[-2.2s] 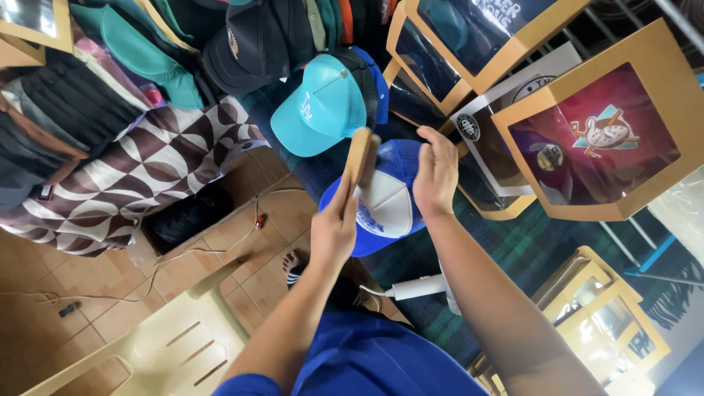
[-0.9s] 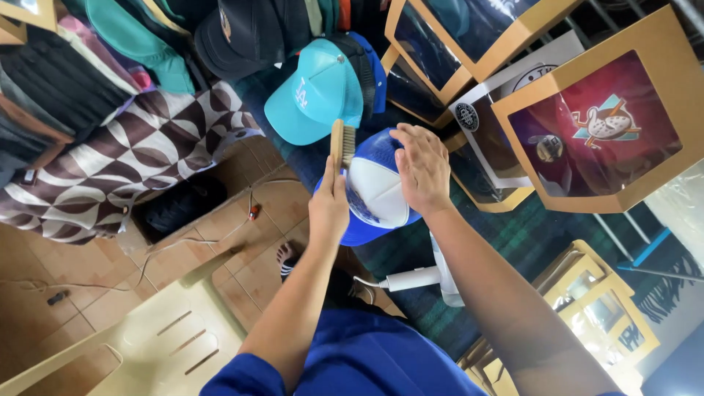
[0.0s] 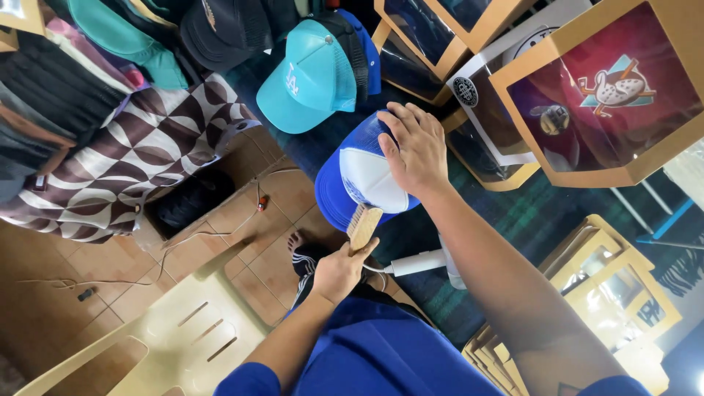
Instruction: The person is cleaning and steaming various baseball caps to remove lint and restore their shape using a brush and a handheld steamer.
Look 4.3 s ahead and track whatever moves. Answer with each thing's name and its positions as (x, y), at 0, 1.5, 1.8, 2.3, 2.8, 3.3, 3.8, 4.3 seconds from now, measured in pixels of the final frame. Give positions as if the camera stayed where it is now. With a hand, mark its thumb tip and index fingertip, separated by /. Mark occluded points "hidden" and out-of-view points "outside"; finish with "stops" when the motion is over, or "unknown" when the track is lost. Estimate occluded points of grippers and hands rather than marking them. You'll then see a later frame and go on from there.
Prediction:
wooden brush: (361, 233) (341, 108) (389, 162) (411, 206) (406, 228) (450, 170) (439, 194) (393, 225)
blue and white mesh cap: (365, 178) (384, 162) (384, 162) (384, 162) (393, 176) (389, 177) (378, 176) (378, 176)
left hand: (360, 254)/(378, 240) (315, 128)/(339, 109) (357, 184)/(384, 145) (384, 213)/(408, 205) (419, 157)/(434, 141) (414, 159)/(430, 144) (405, 165)/(429, 143) (410, 161)/(436, 142)
right hand: (382, 134)/(380, 113) (391, 206)/(387, 196) (369, 184)/(394, 171) (407, 204)/(444, 196) (402, 230)/(415, 218) (440, 194)/(457, 172) (420, 210)/(439, 201) (374, 226)/(400, 228)

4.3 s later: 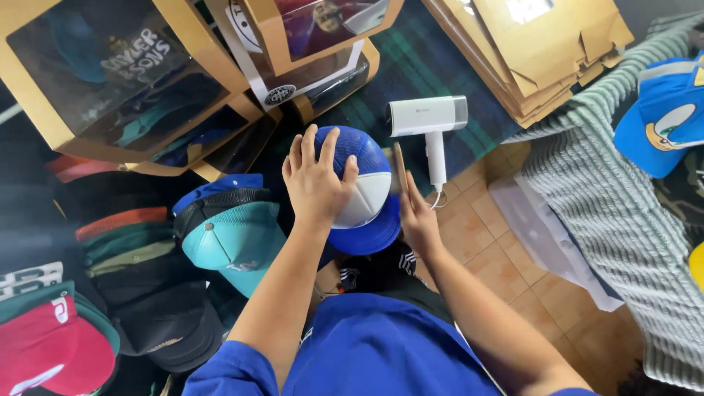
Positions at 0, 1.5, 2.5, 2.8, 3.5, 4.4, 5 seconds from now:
wooden brush: (401, 178) (403, 251) (402, 217) (377, 234) (398, 209) (395, 156) (387, 135)
left hand: (351, 160)/(335, 131) (344, 160)/(331, 133) (345, 161)/(333, 133) (343, 150)/(329, 124) (349, 145)/(336, 118) (328, 147)/(327, 124) (311, 144)/(316, 129)
right hand: (401, 197)/(405, 172) (413, 269)/(408, 252) (407, 240)/(412, 216) (388, 257)/(390, 233) (402, 225)/(406, 205) (399, 182)/(403, 156) (402, 154)/(396, 136)

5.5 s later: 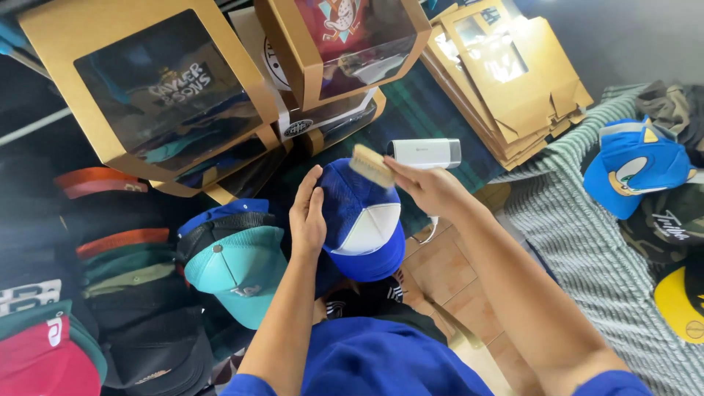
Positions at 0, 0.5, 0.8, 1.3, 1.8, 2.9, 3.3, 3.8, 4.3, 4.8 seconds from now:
wooden brush: (380, 168) (273, 171) (289, 181) (317, 196) (342, 293) (460, 277) (423, 176) (466, 153) stops
white handheld steamer: (426, 155) (426, 155) (426, 155) (426, 155) (426, 155) (426, 155) (426, 155) (427, 159) (429, 157) (439, 164)
blue and white mesh cap: (361, 218) (351, 221) (361, 208) (355, 216) (352, 212) (357, 218) (354, 219) (361, 217) (381, 209) (377, 209)
left hand: (317, 188)/(320, 168) (308, 230)/(299, 211) (347, 257)/(329, 248) (343, 259)/(337, 257) (344, 265)/(346, 262) (343, 266)/(344, 252) (341, 266)/(341, 253) (326, 249)/(311, 238) (357, 194)/(345, 178) (356, 196)/(344, 177)
right hand: (401, 182)/(387, 160) (348, 160)/(348, 160) (307, 235)/(311, 235) (384, 175)/(380, 179) (374, 283)/(363, 277) (428, 272)/(427, 250) (388, 198)/(392, 188) (422, 201)/(434, 193) (453, 201)/(449, 176) (459, 208)/(454, 176)

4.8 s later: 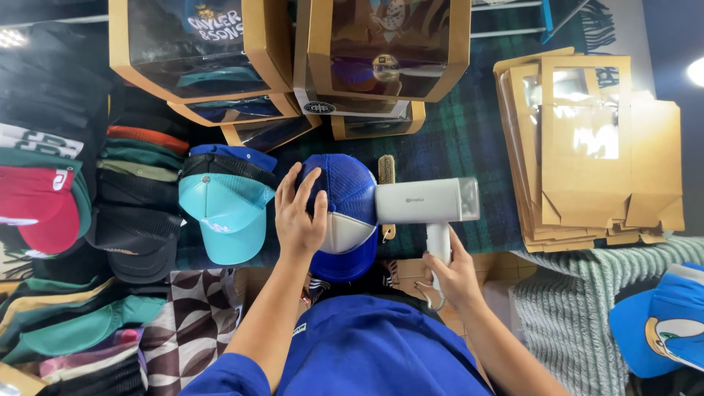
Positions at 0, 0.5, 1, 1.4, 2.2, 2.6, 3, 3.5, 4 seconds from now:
white handheld steamer: (428, 205) (369, 152) (288, 148) (243, 141) (219, 156) (382, 139) (429, 189) (430, 224) (428, 224)
left hand: (320, 193)/(317, 171) (312, 194)/(304, 171) (310, 219)/(278, 180) (308, 227)/(281, 190) (310, 251)/(311, 241) (304, 246)/(306, 238) (306, 240)/(304, 236) (339, 256)/(338, 258) (358, 253)/(356, 268)
right hand: (426, 257)/(443, 224) (403, 211)/(402, 159) (339, 187)/(326, 144) (297, 168)/(266, 131) (266, 172)/(243, 146) (401, 197)/(410, 148) (426, 241)/(443, 206) (424, 275)/(444, 241) (419, 274)/(437, 241)

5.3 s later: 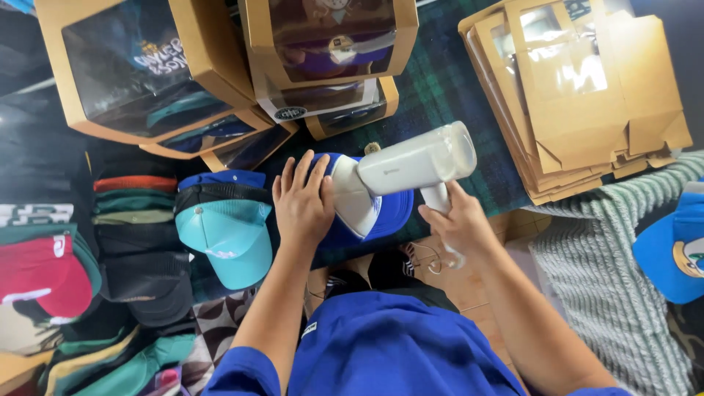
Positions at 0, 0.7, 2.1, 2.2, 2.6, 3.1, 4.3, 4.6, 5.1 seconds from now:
white handheld steamer: (418, 164) (360, 148) (410, 249) (419, 232) (419, 230) (423, 179) (404, 141) (418, 160) (428, 223)
blue and white mesh cap: (350, 200) (325, 205) (337, 204) (336, 204) (335, 204) (340, 203) (344, 197) (339, 199) (331, 205)
left hand: (327, 179)/(326, 157) (314, 187)/(304, 151) (344, 193)/(341, 162) (344, 193)/(341, 161) (344, 193)/(341, 161) (346, 194)/(341, 161) (346, 186)/(340, 160) (347, 185)/(338, 159) (343, 190)/(336, 160)
right hand: (421, 209)/(431, 194) (369, 199)/(388, 163) (382, 277)/(386, 273) (395, 264)/(401, 255) (397, 264)/(401, 257) (410, 225)/(426, 213) (416, 188)/(424, 158) (418, 203)/(433, 181) (410, 254)/(433, 251)

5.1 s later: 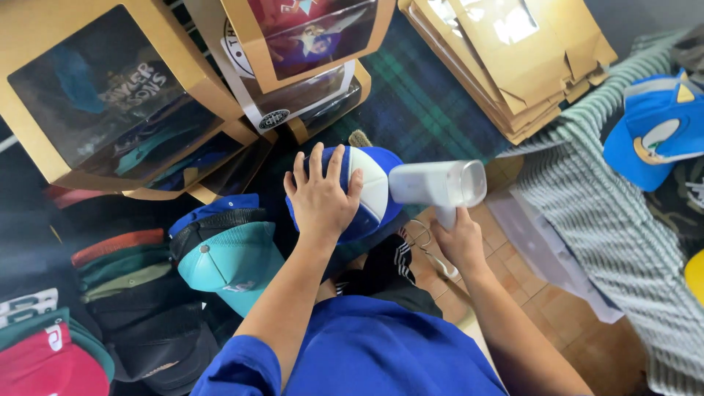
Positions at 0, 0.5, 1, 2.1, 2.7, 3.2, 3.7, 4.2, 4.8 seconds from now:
wooden brush: (360, 140) (360, 140) (360, 140) (360, 140) (360, 140) (360, 140) (360, 140) (360, 140) (366, 166)
white handheld steamer: (437, 187) (435, 219) (435, 192) (401, 99) (426, 103) (425, 75) (411, 84) (426, 101) (423, 110)
left hand: (358, 173)/(340, 148) (357, 175)/(341, 150) (357, 176)/(339, 150) (372, 172)/(343, 151) (375, 173)/(355, 152) (372, 186)/(370, 166) (358, 187)/(323, 151) (352, 173)/(312, 154) (355, 196)/(322, 175)
right hand: (431, 220)/(449, 212) (418, 236)/(434, 230) (417, 215)/(438, 210) (408, 157)/(409, 127) (432, 158)/(427, 151) (416, 147)/(420, 140) (412, 145)/(414, 139) (408, 147)/(428, 151) (377, 193)/(384, 181)

